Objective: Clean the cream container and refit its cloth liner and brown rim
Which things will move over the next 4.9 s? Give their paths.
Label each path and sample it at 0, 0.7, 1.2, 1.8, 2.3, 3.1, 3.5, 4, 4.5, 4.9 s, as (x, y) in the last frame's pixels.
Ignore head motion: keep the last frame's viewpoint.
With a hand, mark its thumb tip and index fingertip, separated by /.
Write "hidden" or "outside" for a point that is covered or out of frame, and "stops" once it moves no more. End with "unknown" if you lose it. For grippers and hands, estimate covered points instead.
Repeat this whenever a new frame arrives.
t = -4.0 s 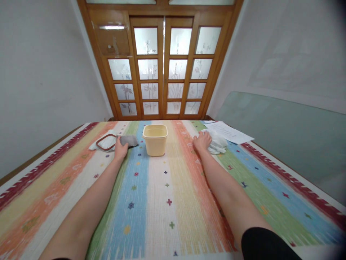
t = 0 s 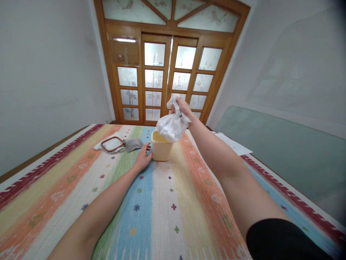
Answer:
cream plastic container: (161, 148) (161, 148) (161, 148) (161, 148) (161, 148) (166, 151) (168, 152) (168, 152) (170, 156) (173, 165)
white liner bag: (172, 124) (169, 127) (169, 127) (163, 133) (162, 134) (162, 140) (165, 140) (165, 139) (166, 143) (168, 148)
left hand: (151, 154)/(151, 144) (170, 142)/(161, 121) (167, 135)/(160, 125) (161, 135)/(160, 132) (157, 138)/(159, 134) (159, 140)/(158, 140) (165, 140)/(162, 133) (157, 139)/(157, 131) (160, 137)/(161, 130) (160, 142)/(166, 133)
right hand: (176, 95)/(174, 102) (163, 102)/(162, 106) (172, 135)/(173, 129) (169, 137)/(166, 136) (158, 143)/(165, 144) (166, 141)/(164, 135) (170, 135)/(169, 137) (173, 133)/(171, 141) (173, 143)/(170, 143) (174, 143)/(171, 144)

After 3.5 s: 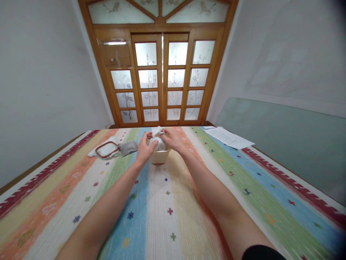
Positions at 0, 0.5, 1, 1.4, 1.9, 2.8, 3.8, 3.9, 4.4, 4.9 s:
cream plastic container: (159, 153) (159, 153) (160, 157) (163, 168) (162, 172) stops
white liner bag: (157, 141) (157, 139) (158, 144) (160, 149) (158, 151) (162, 150) (161, 146) (161, 145) (154, 149) (158, 156)
left hand: (157, 141)/(153, 134) (149, 141)/(148, 132) (150, 139)/(151, 131) (151, 144)/(156, 134) (150, 147)/(154, 146) (157, 147)/(157, 140) (150, 143)/(150, 144) (150, 143)/(150, 144) (149, 138)/(149, 139) (153, 154)/(160, 145)
right hand: (162, 135)/(162, 137) (165, 133)/(165, 141) (166, 143)/(163, 144) (166, 143)/(164, 145) (159, 150)/(155, 144) (164, 143)/(164, 143) (166, 139)/(169, 142) (169, 135)/(172, 139) (161, 154)/(163, 155) (166, 138)/(167, 144)

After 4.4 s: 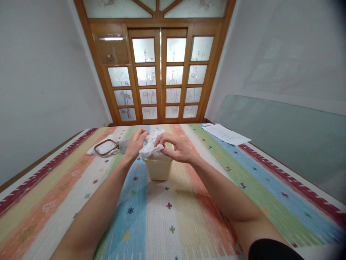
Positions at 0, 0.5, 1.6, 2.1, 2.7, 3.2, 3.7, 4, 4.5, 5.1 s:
white liner bag: (153, 145) (157, 152) (161, 146) (159, 146) (159, 143) (160, 147) (161, 144) stops
left hand: (148, 134)/(148, 136) (152, 150)/(159, 142) (152, 142)/(155, 142) (156, 142)/(155, 142) (149, 134)/(147, 134) (156, 143)/(156, 141) (155, 141)/(156, 137) (159, 144)/(160, 141) (155, 148)/(157, 148) (143, 131)/(143, 145)
right hand: (159, 150)/(162, 151) (165, 134)/(166, 140) (169, 137)/(170, 139) (163, 137)/(164, 137) (169, 131)/(172, 134) (163, 140)/(163, 138) (171, 134)/(171, 134) (168, 137)/(167, 136) (173, 127)/(171, 135) (174, 123)/(176, 137)

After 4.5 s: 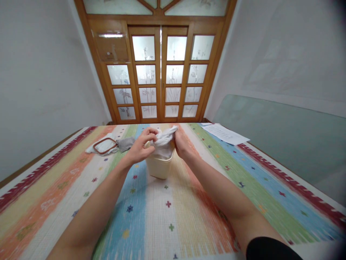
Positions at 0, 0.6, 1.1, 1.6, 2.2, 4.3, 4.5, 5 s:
white liner bag: (163, 143) (162, 142) (161, 145) (153, 139) (160, 145) (156, 159) (154, 157) (153, 161)
left hand: (155, 147)/(156, 147) (142, 130)/(142, 144) (155, 139)/(153, 143) (131, 128)/(130, 131) (153, 143)/(160, 139) (159, 152)/(169, 153) (160, 155)/(172, 148) unknown
right hand: (172, 125)/(170, 134) (173, 122)/(175, 136) (169, 134)/(170, 132) (176, 130)/(176, 129) (174, 141)/(173, 137) (175, 146)/(174, 141) (175, 143)/(175, 140) (176, 146)/(177, 146)

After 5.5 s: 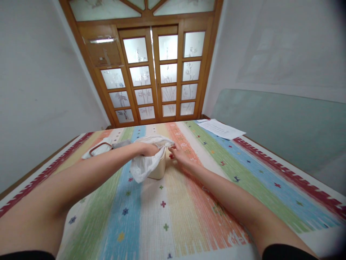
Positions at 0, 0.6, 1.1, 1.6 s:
left hand: (157, 161)/(160, 160) (142, 145)/(143, 148) (140, 145)/(136, 147) (144, 139)/(143, 143)
right hand: (168, 147)/(170, 147) (177, 139)/(176, 135) (167, 163)/(167, 165) (170, 147)/(169, 152)

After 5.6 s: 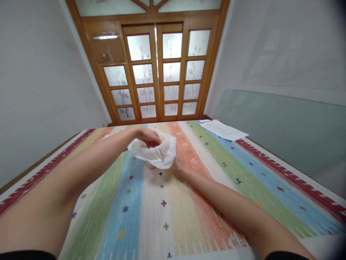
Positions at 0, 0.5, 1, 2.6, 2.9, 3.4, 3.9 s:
white liner bag: (154, 152) (153, 150) (152, 148) (148, 154) (140, 157) (143, 149) (143, 152)
right hand: (171, 147)/(168, 142) (173, 146)/(167, 147) (164, 150)/(164, 150) (168, 142)/(166, 139) (152, 165)/(150, 152) (153, 164)/(152, 153) (151, 163)/(151, 156)

